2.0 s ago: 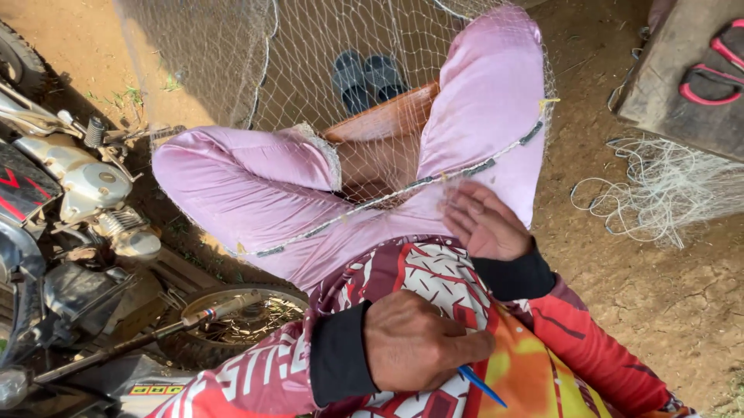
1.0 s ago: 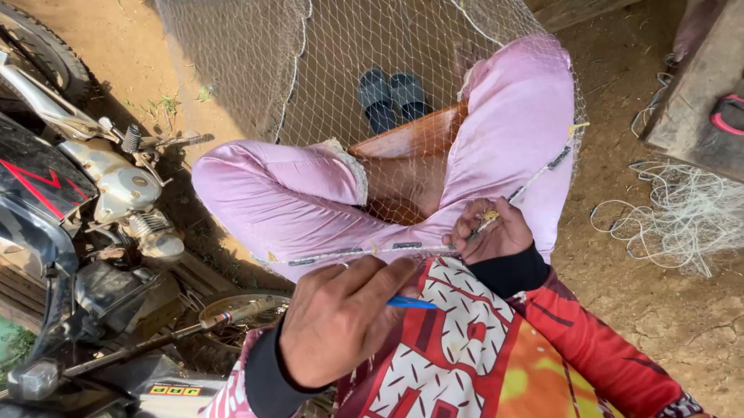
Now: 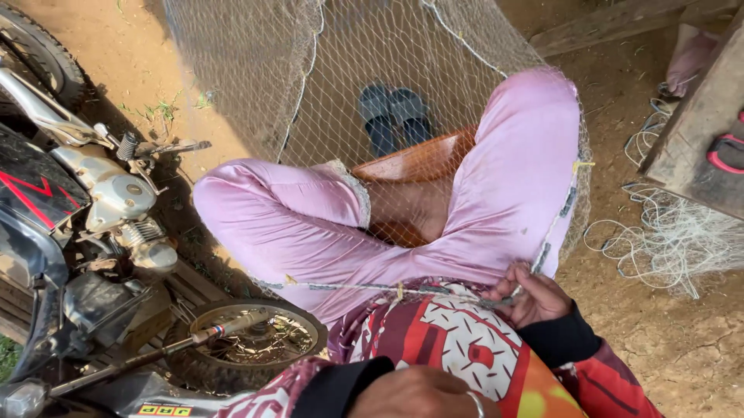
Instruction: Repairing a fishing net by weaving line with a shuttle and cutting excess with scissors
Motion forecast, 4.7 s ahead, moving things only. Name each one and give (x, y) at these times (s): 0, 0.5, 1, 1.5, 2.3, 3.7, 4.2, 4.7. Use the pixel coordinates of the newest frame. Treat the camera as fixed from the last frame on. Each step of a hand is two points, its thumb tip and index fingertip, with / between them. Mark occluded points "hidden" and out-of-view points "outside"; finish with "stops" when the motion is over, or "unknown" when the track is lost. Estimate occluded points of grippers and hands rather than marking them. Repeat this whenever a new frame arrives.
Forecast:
red-handled scissors: (729, 151) (729, 151) (728, 138) (727, 197) (585, 297) (409, 202) (394, 198) (381, 198)
blue netting shuttle: (444, 384) (456, 406) stops
white fishing net with weighted edge: (381, 149) (367, 141) stops
right hand: (520, 272)/(510, 275) (570, 234)/(565, 236) (675, 171)/(703, 157) (742, 233)/(734, 223) (598, 397)/(593, 382) (454, 204)/(452, 206) (446, 220)/(444, 220) (458, 199)/(459, 194)

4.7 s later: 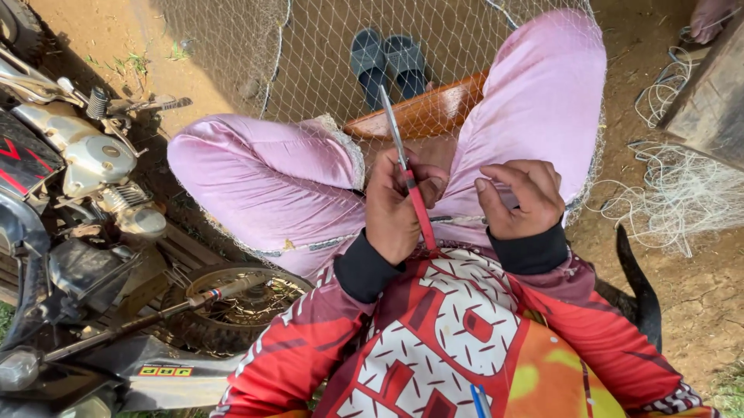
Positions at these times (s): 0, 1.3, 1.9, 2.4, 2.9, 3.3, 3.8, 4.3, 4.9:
red-handled scissors: (408, 180) (407, 174) (378, 238) (401, 240) (417, 255) (414, 243) (392, 208) (420, 210) (428, 232)
left hand: (443, 182)/(418, 163) (438, 180)/(416, 160) (399, 244)/(392, 206) (394, 263)/(405, 222) (424, 275)/(428, 252) (425, 265)/(428, 245) (421, 213)/(407, 183) (442, 217)/(436, 192) (446, 236)/(442, 211)
right hand: (481, 175)/(483, 170) (460, 172)/(454, 161) (467, 180)/(465, 182) (469, 182)/(465, 175) (494, 164)/(494, 156) (493, 166)/(493, 158) (462, 203)/(477, 163) (473, 200)/(481, 171) (463, 195)/(461, 188)

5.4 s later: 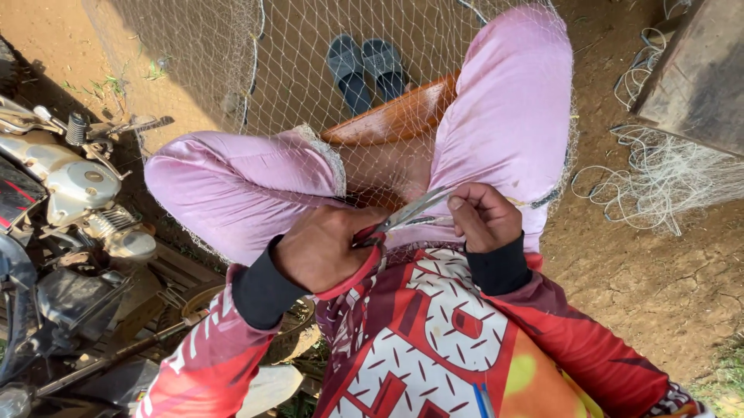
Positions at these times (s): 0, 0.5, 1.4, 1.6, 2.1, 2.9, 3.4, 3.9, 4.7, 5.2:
red-handled scissors: (381, 230) (382, 229) (407, 226) (410, 224) (424, 218) (372, 236) (361, 265) (349, 279) (351, 274) (354, 275)
left hand: (373, 246)/(390, 216) (370, 250)/(385, 225) (397, 246)/(411, 226) (403, 242)/(418, 223) (419, 236)/(435, 211) (368, 256)/(386, 231) (350, 284)/(370, 258) (340, 296)/(356, 271) (339, 296)/(359, 262) (345, 295)/(362, 263)
right hand: (455, 201)/(453, 196) (464, 199)/(461, 195) (483, 191)/(481, 185) (481, 191)/(480, 187) (475, 195)/(475, 197) (520, 162)/(522, 144) (450, 177)/(446, 160) (461, 178)/(454, 173) (460, 221)/(458, 191) (452, 205)/(443, 170)

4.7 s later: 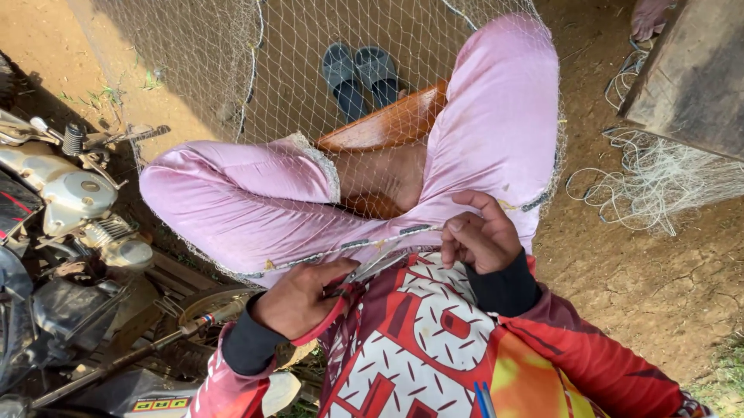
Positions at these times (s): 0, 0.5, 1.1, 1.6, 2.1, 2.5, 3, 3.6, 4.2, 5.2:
red-handled scissors: (349, 280) (352, 281) (392, 236) (403, 232) (408, 228) (407, 229) (390, 243) (374, 279) (362, 254) (380, 234)
left hand: (338, 302)/(357, 268) (344, 301)/(359, 269) (385, 263)/(399, 223) (392, 255)/(402, 221) (400, 249)/(411, 211) (402, 249)/(413, 209) (383, 262)/(396, 226) (365, 298)/(383, 262) (362, 282)/(375, 236) (366, 255)/(389, 214)
right hand: (455, 225)/(451, 195) (446, 209)/(436, 175) (463, 201)/(454, 186) (460, 200)/(455, 193) (460, 201)/(453, 195) (457, 202)/(451, 201) (462, 197)/(457, 194) (438, 200)/(433, 183) (435, 192)/(427, 188) (446, 206)/(442, 203)

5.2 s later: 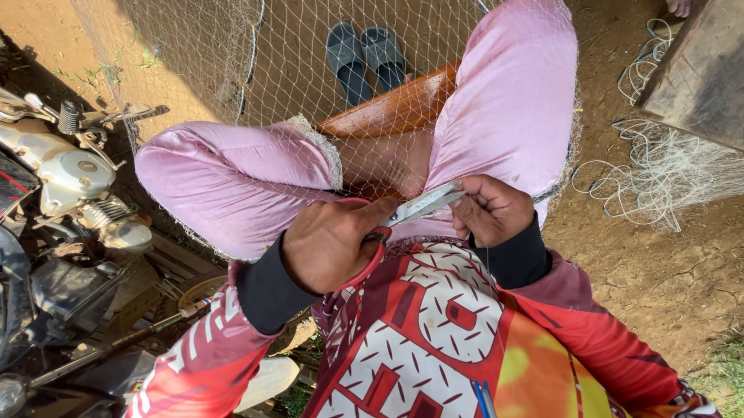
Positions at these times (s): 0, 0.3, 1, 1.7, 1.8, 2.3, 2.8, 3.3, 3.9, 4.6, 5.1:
red-handled scissors: (386, 223) (384, 223) (389, 221) (348, 243) (342, 249) (340, 265) (346, 252) (342, 250) (345, 254) (350, 257) (351, 259)
left hand: (371, 243)/(395, 202) (368, 241)/(390, 207) (375, 241)/(398, 201) (346, 263)/(367, 229) (340, 269)/(361, 234) (338, 285)/(358, 256) (351, 275)/(368, 248) (354, 273)/(371, 251) (356, 276)/(372, 258) (359, 279)/(374, 261) (361, 282)/(375, 265)
right hand: (454, 195)/(450, 192) (453, 197)/(448, 194) (452, 202)/(448, 197) (470, 182)/(464, 177) (463, 181)/(455, 179) (427, 171)/(423, 146) (447, 171)/(438, 163) (463, 179)/(462, 169) (427, 166)/(424, 143) (423, 164)/(399, 136) (431, 156)/(427, 142)

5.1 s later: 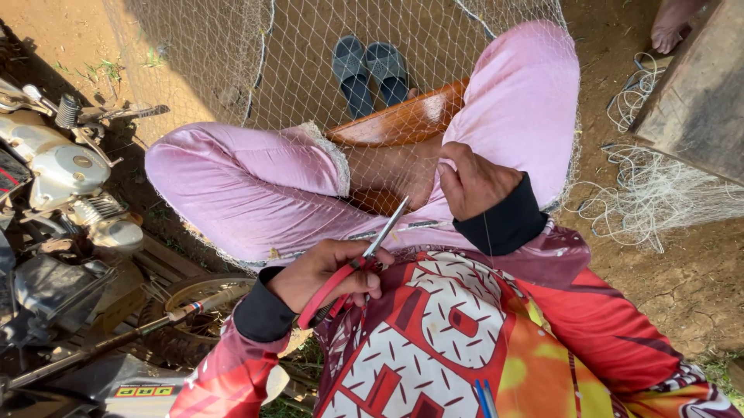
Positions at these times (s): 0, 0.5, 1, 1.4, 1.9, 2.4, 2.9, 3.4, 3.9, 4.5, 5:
red-handled scissors: (363, 261) (371, 270) (378, 269) (372, 266) (417, 274) (376, 292) (391, 276) (378, 280) (395, 277) (418, 262) (427, 257)
left hand: (373, 284)/(386, 268) (384, 291)/(395, 271) (392, 290)/(403, 269) (386, 287)/(395, 267) (405, 296)/(413, 261) (389, 319)/(393, 295) (400, 300)/(401, 281) (388, 307)/(389, 289) (403, 301)/(404, 281) (417, 287)/(420, 255) (426, 278)/(431, 242)
right hand: (445, 164)/(441, 150) (456, 210)/(464, 211) (473, 201)/(472, 194) (455, 185)/(453, 169) (516, 201)/(515, 190) (469, 174)/(469, 152) (473, 207)/(471, 207) (450, 176)/(442, 149) (468, 209)/(465, 205) (481, 226)/(478, 218) (471, 232)/(474, 234)

